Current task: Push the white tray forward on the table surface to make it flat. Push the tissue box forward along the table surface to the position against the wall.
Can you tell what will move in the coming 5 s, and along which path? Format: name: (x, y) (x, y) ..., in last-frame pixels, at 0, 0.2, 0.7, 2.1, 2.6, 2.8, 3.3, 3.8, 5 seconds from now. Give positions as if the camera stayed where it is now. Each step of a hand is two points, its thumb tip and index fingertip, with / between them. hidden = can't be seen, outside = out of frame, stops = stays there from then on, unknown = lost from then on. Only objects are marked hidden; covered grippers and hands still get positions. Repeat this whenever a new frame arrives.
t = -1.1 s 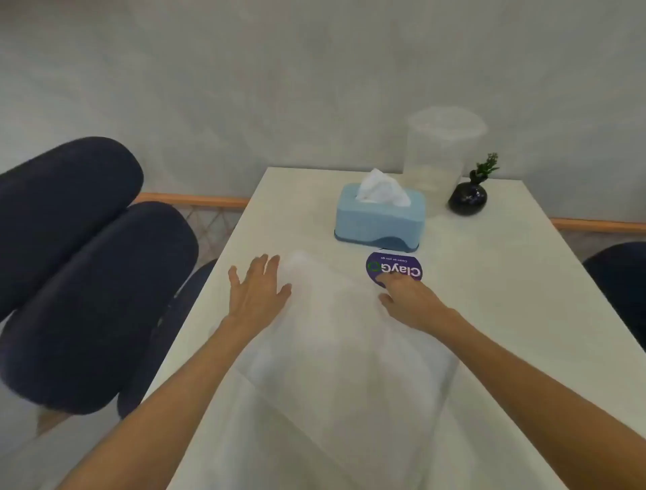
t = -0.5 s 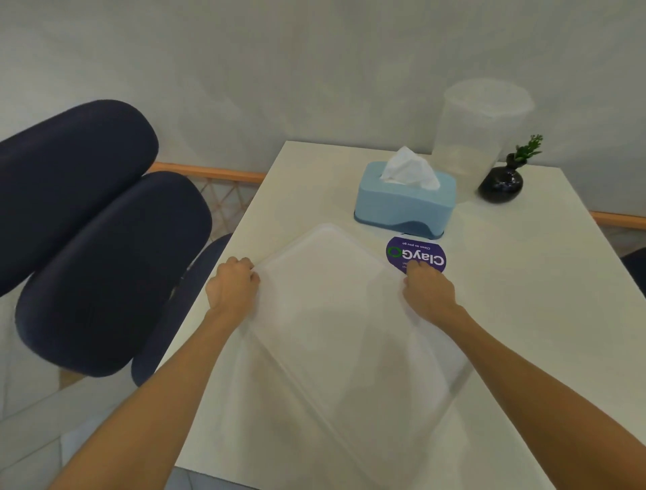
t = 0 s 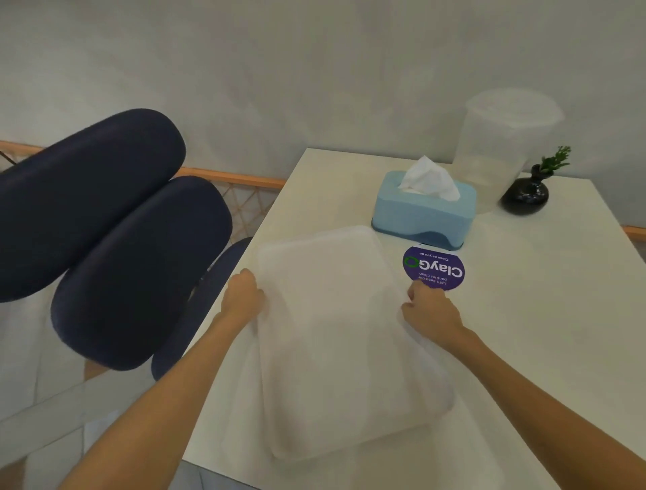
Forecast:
white tray: (345, 335) (318, 326) (308, 306) stops
light blue tissue box: (424, 208) (424, 208) (424, 208) (424, 208) (424, 206) (424, 208) (398, 171) (336, 165) (330, 158)
left hand: (255, 291)/(250, 289) (243, 273)/(243, 271) (255, 242)/(256, 240) (308, 204)/(302, 190) (394, 178)/(385, 191) (393, 189)/(390, 197) (362, 160)/(364, 162) (310, 155)/(309, 159) (300, 147)/(292, 137)
right hand: (410, 305)/(413, 301) (385, 310)/(394, 307) (360, 302)/(371, 303) (428, 275)/(433, 273) (471, 199)/(477, 210) (457, 201)/(463, 205) (431, 167)/(438, 164) (361, 158)/(366, 161) (361, 157)/(379, 149)

